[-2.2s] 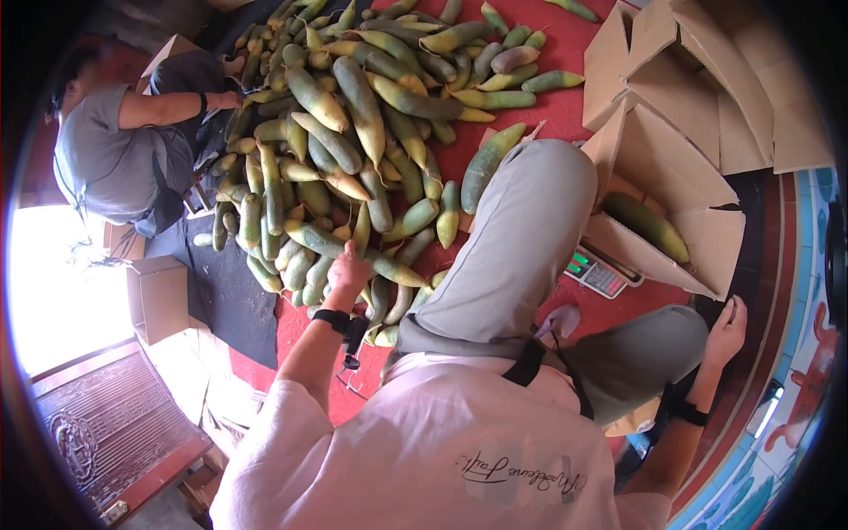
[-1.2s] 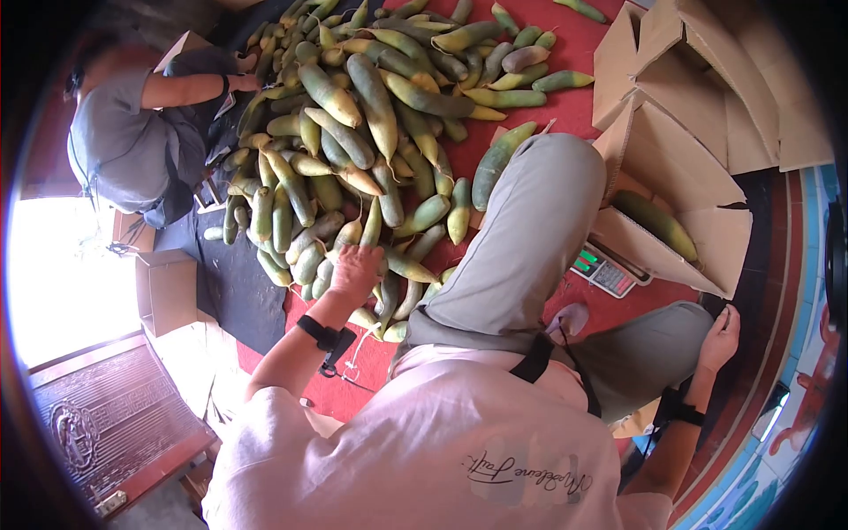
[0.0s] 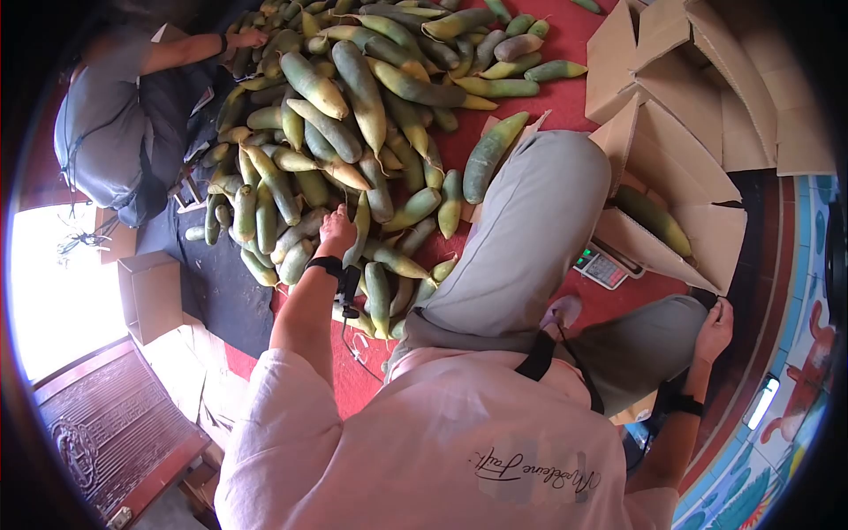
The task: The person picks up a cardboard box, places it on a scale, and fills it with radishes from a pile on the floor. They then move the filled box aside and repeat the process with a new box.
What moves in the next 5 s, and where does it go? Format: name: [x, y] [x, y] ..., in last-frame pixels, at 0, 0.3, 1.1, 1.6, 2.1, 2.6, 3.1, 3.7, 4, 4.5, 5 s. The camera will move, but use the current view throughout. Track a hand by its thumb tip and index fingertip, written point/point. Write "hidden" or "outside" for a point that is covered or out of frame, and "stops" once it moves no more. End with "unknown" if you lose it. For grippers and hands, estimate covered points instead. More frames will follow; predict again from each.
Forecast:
short plump green radish: hidden hidden [336, 203] [534, 237] [678, 244] [670, 231] [631, 212] stops
left hand: [351, 224]/[343, 208] [355, 222]/[346, 219] [289, 186]/[297, 197] [462, 174]/[464, 248] [533, 165]/[552, 148] [382, 222]/[381, 223] [355, 250]/[342, 242] [332, 229]/[326, 214] [326, 220]/[324, 207] [324, 228]/[323, 218] [313, 253]/[310, 230]
right hand: [720, 304]/[722, 298] [719, 302]/[721, 296] [723, 303]/[725, 296] [652, 330]/[695, 279] [693, 298]/[720, 257] [683, 232]/[687, 218] [699, 237]/[699, 230] [721, 299]/[725, 291] [715, 306]/[719, 298] stops

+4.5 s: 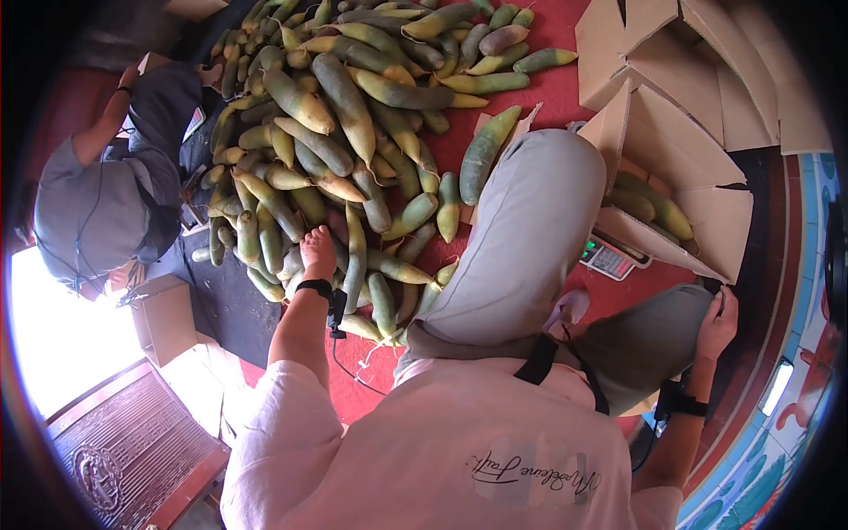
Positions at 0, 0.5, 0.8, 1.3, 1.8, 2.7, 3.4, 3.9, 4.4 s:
large grey-green radish: [293, 260] [298, 263] [296, 269] [522, 262] [671, 330] [663, 185] stops
slender pale green radish: [355, 258] [355, 258] [355, 258] [355, 258] [355, 254] [356, 252] [353, 246] [358, 236] [549, 354]
left hand: [324, 243]/[322, 233] [314, 270]/[309, 248] [288, 254]/[271, 232] [243, 268]/[245, 175] [565, 279]/[543, 187] [358, 264]/[345, 256] [367, 282]/[347, 281] [351, 271]/[348, 268] [509, 411]/[525, 352]
right hand: [721, 294]/[725, 286] [722, 294]/[726, 285] [729, 295]/[732, 286] [697, 341]/[739, 333] [674, 338]/[711, 310] [693, 218]/[700, 192] [720, 261]/[725, 246] [712, 297]/[723, 277] [632, 355]/[650, 336]

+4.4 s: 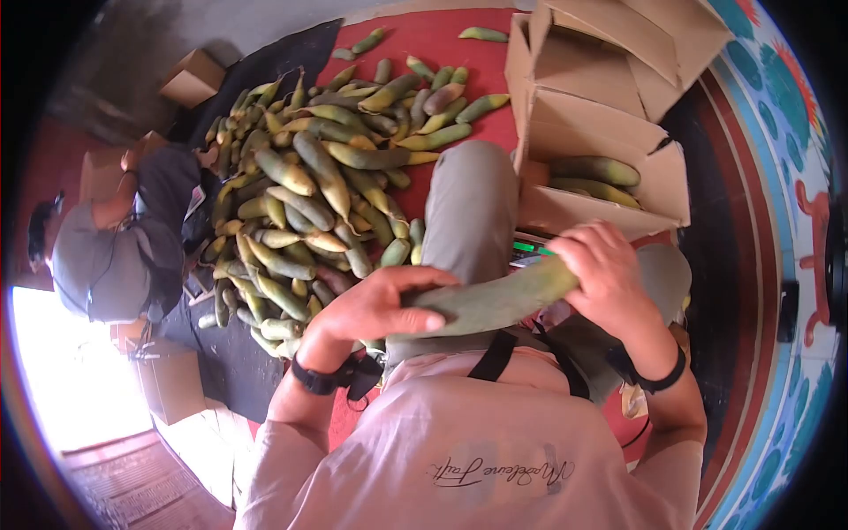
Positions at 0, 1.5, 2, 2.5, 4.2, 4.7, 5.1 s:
slender pale green radish: [490, 301] [601, 168] stops
dark green radish with tapered yellow tip: hidden [371, 303] [363, 309] [338, 265] [606, 184] stops
medium green radish with yellow end: [373, 332] [373, 332] [373, 332] [373, 332] [373, 332] [381, 328] [387, 322]
left hand: [441, 319]/[452, 282] [396, 316]/[401, 307] [395, 324]/[397, 316] [320, 254]/[318, 251] [371, 346]/[369, 344] [388, 328]/[378, 314] [395, 323]/[384, 305]
right hand: [564, 279]/[558, 242] [682, 223]/[684, 218] [677, 239]/[678, 232] [669, 234]/[671, 225] [637, 189]/[637, 176] [694, 221]/[696, 213] [681, 253]/[682, 244]

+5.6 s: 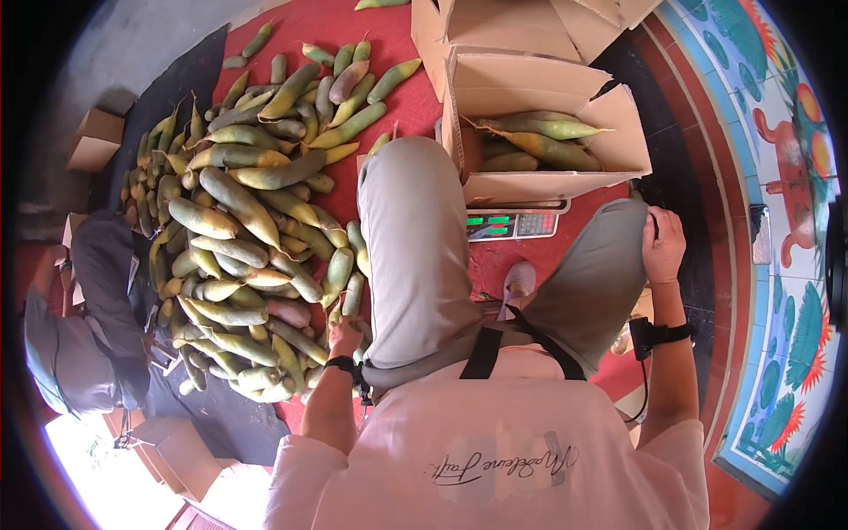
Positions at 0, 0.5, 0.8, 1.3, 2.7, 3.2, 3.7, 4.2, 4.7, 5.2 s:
medium green radish with yellow end: [358, 334] [362, 341] [354, 351] [262, 275] [538, 149] [497, 161] stops
left hand: [360, 330]/[345, 318] [363, 334]/[347, 323] [359, 343]/[340, 332] [226, 306]/[213, 295] [421, 227]/[445, 226] [425, 231]/[445, 230] [434, 240]/[452, 237] [437, 243]/[453, 241] stops
right hand: [653, 218]/[653, 210] [649, 216]/[649, 208] [652, 217]/[652, 209] [653, 220]/[656, 207] [562, 160]/[560, 135] [600, 153]/[598, 142] [655, 192]/[658, 185] [648, 193]/[650, 183] stops

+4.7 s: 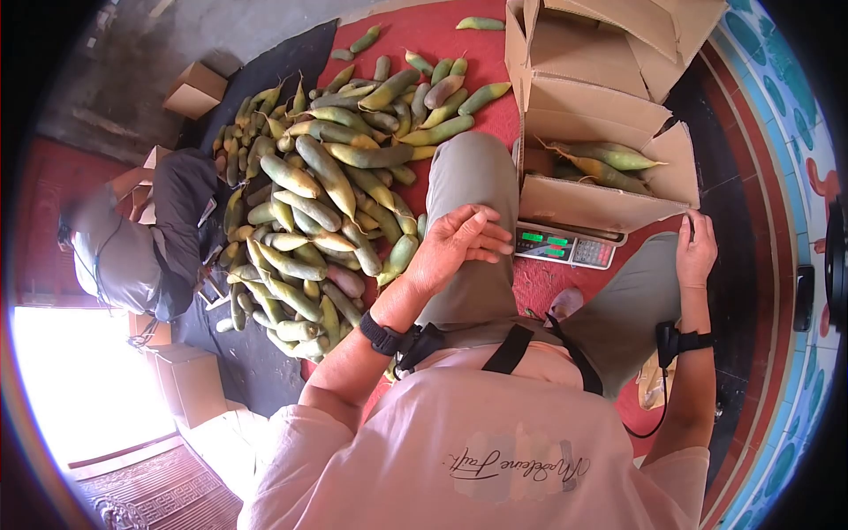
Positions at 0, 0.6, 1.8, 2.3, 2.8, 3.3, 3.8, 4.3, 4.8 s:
left hand: [481, 212]/[498, 220] [480, 213]/[497, 219] [479, 214]/[497, 218] [478, 214]/[496, 218] [478, 214]/[496, 218] [387, 202]/[402, 202] [360, 250]/[365, 251] [419, 253]/[412, 238] [464, 252]/[465, 232]

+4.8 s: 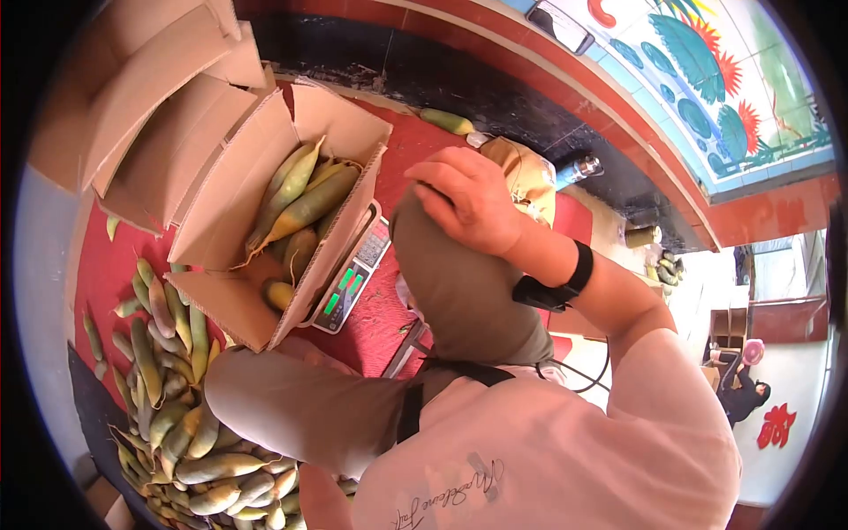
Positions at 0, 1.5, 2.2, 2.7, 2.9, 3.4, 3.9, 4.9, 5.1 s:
plump light green radish: hidden [325, 370] [242, 241] [254, 265] [248, 279] [252, 288] stops
left hand: [322, 374]/[303, 363] [292, 471]/[260, 428] [221, 435]/[201, 393] [225, 431]/[215, 399] [227, 428]/[219, 399] [230, 425]/[223, 400] [229, 442]/[221, 416] [295, 475]/[295, 472] [290, 471]/[289, 467]
right hand: [423, 193]/[416, 176] [405, 374]/[363, 334] [304, 272]/[316, 227] [247, 257]/[275, 239] [262, 250]/[277, 236] [306, 225]/[315, 211] [392, 189]/[392, 184] [398, 182]/[392, 176] [396, 182]/[390, 176]

